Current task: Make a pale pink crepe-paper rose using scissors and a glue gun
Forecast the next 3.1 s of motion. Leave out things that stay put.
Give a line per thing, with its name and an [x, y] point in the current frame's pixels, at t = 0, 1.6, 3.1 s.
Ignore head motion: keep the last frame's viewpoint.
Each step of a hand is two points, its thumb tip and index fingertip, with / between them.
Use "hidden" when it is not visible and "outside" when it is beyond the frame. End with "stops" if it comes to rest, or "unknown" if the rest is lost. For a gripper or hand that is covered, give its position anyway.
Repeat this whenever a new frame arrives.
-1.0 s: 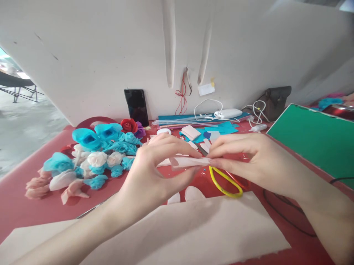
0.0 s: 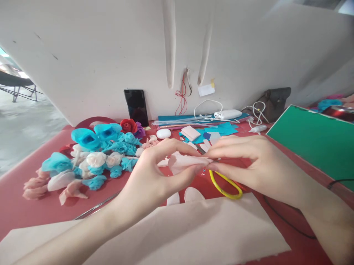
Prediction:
pale pink crepe-paper rose on a wire stem: [189, 163] [193, 168] [178, 153]
left hand: [199, 164]/[200, 158] [205, 169]/[209, 170] [187, 154]/[185, 153]
right hand: [209, 165]/[203, 168] [207, 174]/[213, 181] [259, 154]/[259, 151]

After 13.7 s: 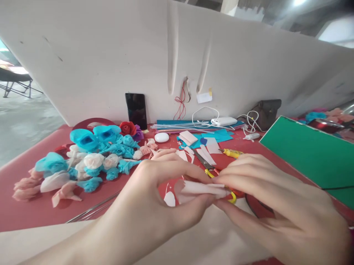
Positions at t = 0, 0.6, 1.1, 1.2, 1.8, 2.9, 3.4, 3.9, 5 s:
pale pink crepe-paper rose on a wire stem: [198, 190] [196, 187] [195, 191] [195, 191] [197, 186] [195, 190] [199, 199] [203, 228] [201, 197]
left hand: [202, 194]/[218, 193] [205, 190]/[214, 187] [213, 191]/[217, 189] [212, 192]/[216, 189] [202, 190]/[211, 176] [207, 191]/[213, 172] [220, 215]/[219, 186] [207, 187]/[210, 209] [206, 180]/[204, 190]
right hand: [217, 191]/[216, 189] [224, 189]/[220, 186] [222, 197]/[218, 188] [220, 201]/[220, 190] [224, 190]/[220, 185] [217, 207]/[219, 186] [227, 208]/[225, 199] [224, 208]/[217, 210] unknown

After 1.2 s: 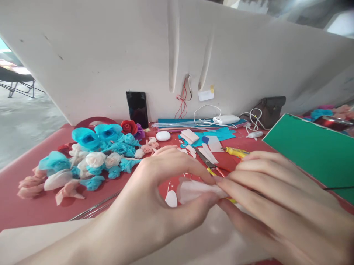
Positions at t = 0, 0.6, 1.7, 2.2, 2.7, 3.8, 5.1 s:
pale pink crepe-paper rose on a wire stem: [198, 191] [200, 186] [198, 190] [201, 199] [207, 229] [204, 197] [210, 192]
left hand: [216, 192]/[220, 189] [205, 190]/[215, 176] [211, 191]/[217, 171] [224, 216]/[223, 186] [210, 187]/[213, 210] [209, 180]/[207, 190] [208, 191]/[214, 192]
right hand: [225, 201]/[224, 190] [228, 191]/[224, 185] [221, 207]/[223, 187] [232, 209]/[229, 199] [228, 209]/[221, 211] unknown

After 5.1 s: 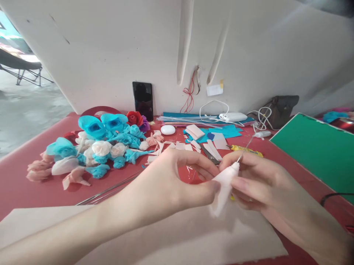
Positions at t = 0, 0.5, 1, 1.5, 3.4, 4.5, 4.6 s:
pale pink crepe-paper rose on a wire stem: [223, 185] [222, 188] [222, 186] [223, 190] hidden [249, 142] [249, 142]
left hand: [222, 185]/[227, 187] [223, 184]/[222, 188] [227, 187]/[222, 192] [228, 188]/[222, 187] [205, 146]/[223, 161] [211, 163]/[210, 171] [212, 163]/[209, 172]
right hand: [221, 176]/[224, 175] [218, 180]/[221, 176] [216, 181]/[220, 179] [217, 185]/[222, 182] unknown

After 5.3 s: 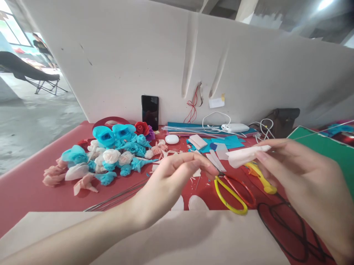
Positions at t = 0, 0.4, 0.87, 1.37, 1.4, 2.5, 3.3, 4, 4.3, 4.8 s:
pale pink crepe-paper rose on a wire stem: [244, 155] [239, 158] [235, 163] [235, 159] [234, 159] [232, 170] [228, 172] [240, 151] [246, 143] [245, 144]
left hand: [199, 159]/[217, 179] [215, 172]/[206, 177] [211, 171]/[215, 177] [219, 183]/[220, 193] [219, 184]/[221, 190] [229, 184]/[237, 180] [225, 183]/[227, 197] [208, 166]/[217, 177] [199, 173]/[216, 163] [205, 171]/[212, 170]
right hand: [255, 152]/[253, 149] [250, 155]/[250, 155] [245, 158]/[244, 158] [248, 168]/[246, 164] [248, 168]/[247, 164] [236, 187]/[234, 181] [233, 190]/[230, 187] [242, 165]/[251, 153] [250, 155]/[260, 145] [249, 156]/[257, 145]

